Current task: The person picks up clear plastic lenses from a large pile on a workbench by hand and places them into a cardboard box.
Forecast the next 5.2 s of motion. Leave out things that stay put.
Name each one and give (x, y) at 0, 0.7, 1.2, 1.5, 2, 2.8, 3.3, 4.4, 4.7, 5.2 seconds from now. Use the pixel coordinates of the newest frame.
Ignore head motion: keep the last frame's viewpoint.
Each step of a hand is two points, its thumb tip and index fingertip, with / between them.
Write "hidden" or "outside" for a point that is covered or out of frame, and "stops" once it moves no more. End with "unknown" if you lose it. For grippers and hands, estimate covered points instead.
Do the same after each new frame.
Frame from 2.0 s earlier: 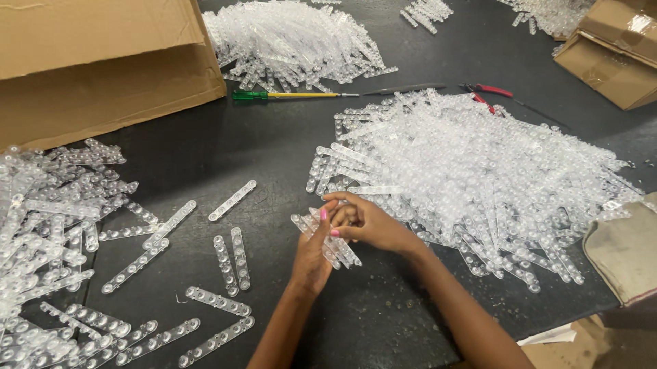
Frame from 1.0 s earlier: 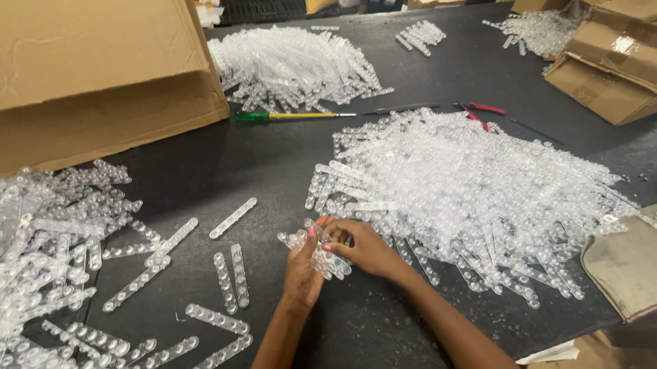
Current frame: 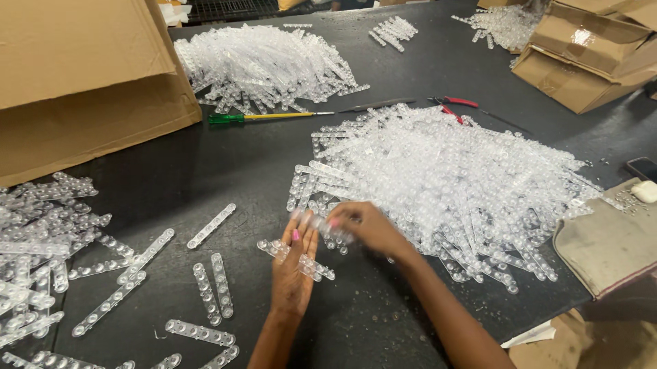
bunch of clear plastic lens strips: (296, 260) (287, 254) (291, 258) (284, 254) hidden hidden hidden hidden hidden hidden
left hand: (294, 232)/(301, 213) (289, 231)/(293, 213) (291, 232)/(310, 220) (288, 232)/(306, 216) (263, 264)/(204, 247) (217, 339)/(201, 323) (44, 275)/(53, 264) outside outside outside
right hand: (331, 222)/(329, 223) (317, 249)/(317, 245) (397, 172)/(406, 164) (302, 262)/(306, 257) (423, 176)/(427, 166) (370, 191)/(371, 186) (369, 183)/(369, 178) (364, 188)/(369, 178) stops

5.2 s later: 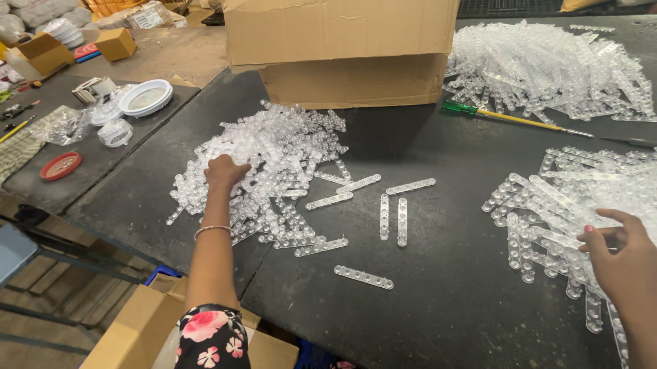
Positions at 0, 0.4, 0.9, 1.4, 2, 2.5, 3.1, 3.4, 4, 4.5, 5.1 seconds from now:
bunch of clear plastic lens strips: hidden (225, 166) (386, 189) (415, 210) (466, 258) (492, 273) (450, 246) (461, 248) (460, 243) (466, 250) (487, 266)
left hand: (249, 168)/(232, 169) (238, 150)/(236, 157) (384, 177)/(391, 181) (410, 199)/(417, 201) (468, 243)/(477, 252) (506, 267)/(511, 273) (458, 232)/(460, 233) (469, 235)/(471, 236) (472, 232)/(476, 239) (481, 238)/(482, 244) (508, 258)/(511, 263)
right hand: (588, 229)/(602, 221) (586, 232)/(594, 220) (519, 243)/(513, 231) (474, 271)/(463, 263) outside (533, 249)/(521, 246) (548, 255)/(543, 253) outside (508, 250)/(498, 237) outside (519, 243)/(520, 229)

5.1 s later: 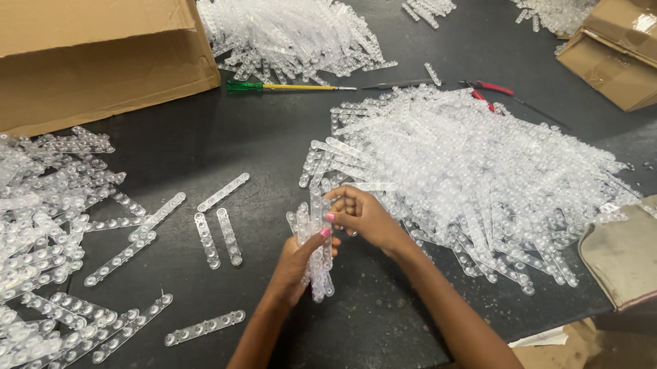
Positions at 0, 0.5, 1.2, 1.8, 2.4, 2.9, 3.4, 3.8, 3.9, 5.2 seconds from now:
bunch of clear plastic lens strips: (313, 246) (297, 240) (314, 259) (307, 255) (312, 255) (284, 246) (279, 245) (275, 243) (275, 244) (296, 241)
left hand: (324, 232)/(330, 232) (307, 225)/(305, 230) (327, 231)/(329, 242) (309, 227)/(320, 233) (321, 227)/(332, 233) (285, 216)/(296, 226) (272, 219)/(282, 221) (269, 217)/(277, 221) (269, 216)/(279, 222) (296, 224)/(307, 217)
right hand: (327, 215)/(325, 200) (484, 146)/(488, 144) (344, 202)/(340, 199) (435, 150)/(435, 139) (331, 229)/(325, 217) (427, 152)/(426, 154) (316, 238)/(315, 233) (351, 196)/(349, 195) (412, 159)/(414, 154) (308, 235)/(303, 229)

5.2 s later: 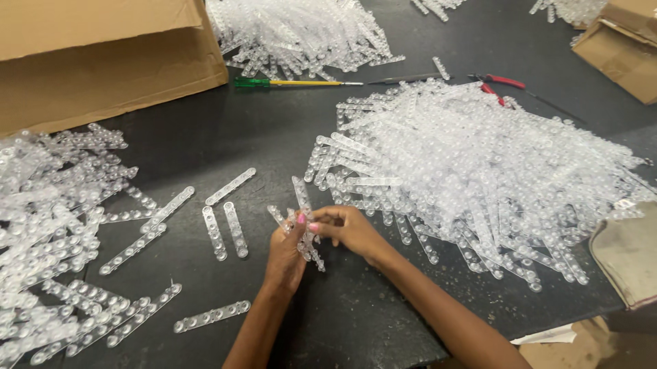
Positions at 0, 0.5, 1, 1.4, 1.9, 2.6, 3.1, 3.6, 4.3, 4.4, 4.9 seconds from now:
bunch of clear plastic lens strips: (300, 234) (300, 233) (311, 240) (306, 237) (301, 236) (309, 233) (312, 234) (334, 248) (315, 225) (317, 225) hidden
left hand: (300, 216)/(311, 210) (305, 217)/(314, 219) (324, 224)/(331, 221) (309, 219)/(315, 204) (304, 213)/(310, 198) (308, 214)/(330, 205) (321, 219)/(334, 229) (356, 237)/(361, 247) (319, 204)/(339, 212) (319, 207)/(340, 208) (355, 237)/(315, 199)
right hand: (311, 227)/(307, 222) (414, 154)/(415, 152) (337, 199)/(339, 205) (455, 141)/(461, 137) (363, 188)/(361, 192) (328, 223)/(336, 222) (480, 122)/(483, 121) (442, 68)/(456, 66) (485, 106)/(499, 92) (453, 140)/(458, 132) (468, 195)/(469, 184)

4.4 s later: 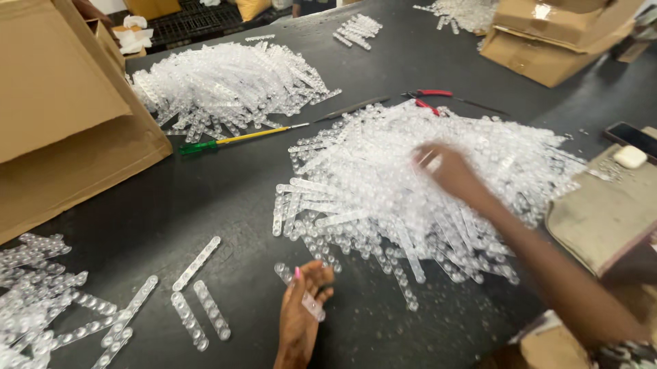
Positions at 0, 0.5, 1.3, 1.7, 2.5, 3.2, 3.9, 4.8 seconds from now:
clear plastic lens strip: (196, 263) (196, 263) (196, 263) (196, 263) (196, 263) (196, 263) (305, 238) hidden
clear plastic lens strip: (190, 322) (190, 322) (203, 324) (210, 325) (306, 347) hidden hidden hidden
clear plastic lens strip: (211, 311) (211, 311) (200, 302) (193, 313) (325, 271) hidden hidden hidden
clear plastic lens strip: outside outside outside (388, 268) hidden hidden hidden hidden
clear plastic lens strip: (130, 310) (130, 310) (130, 310) (130, 310) (130, 310) (130, 310) (130, 310) (190, 306)
left hand: (296, 272)/(319, 265) (340, 301)/(288, 272) (206, 308)/(192, 297) (192, 321)/(179, 311) (294, 286)/(306, 274) (234, 284)/(175, 283) (266, 283)/(262, 269) (187, 317)/(178, 316)
right hand: (411, 165)/(414, 154) (440, 216)/(439, 203) outside (376, 249)/(378, 246) (334, 288)/(327, 270) (320, 262)/(319, 245) (315, 257)/(306, 233) (301, 292)/(292, 263)

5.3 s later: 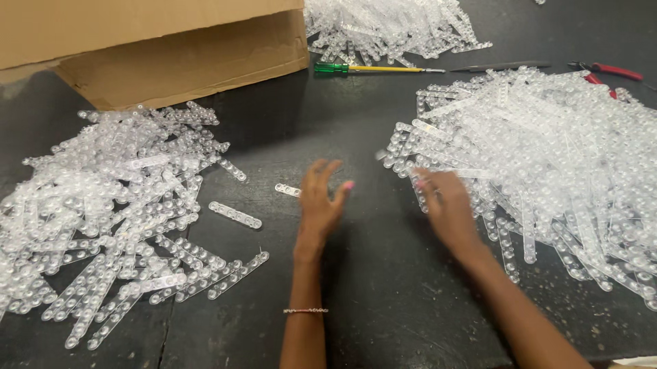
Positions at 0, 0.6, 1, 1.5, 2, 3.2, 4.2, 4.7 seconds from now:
clear plastic lens strip: (235, 214) (235, 214) (235, 214) (176, 296) outside hidden hidden hidden
clear plastic lens strip: (294, 192) (346, 201) hidden hidden hidden hidden hidden hidden
left hand: (349, 187)/(340, 167) (331, 205)/(327, 199) (311, 177)/(271, 158) (236, 206)/(229, 196) outside (303, 218)/(284, 199) (412, 147)/(394, 130) (405, 151)/(389, 132)
right hand: (421, 183)/(417, 171) (389, 208)/(385, 178) (442, 170)/(462, 144) (359, 239)/(355, 222) (343, 234)/(342, 228) (333, 249)/(331, 238) (553, 144)/(572, 128) (619, 149)/(632, 137)

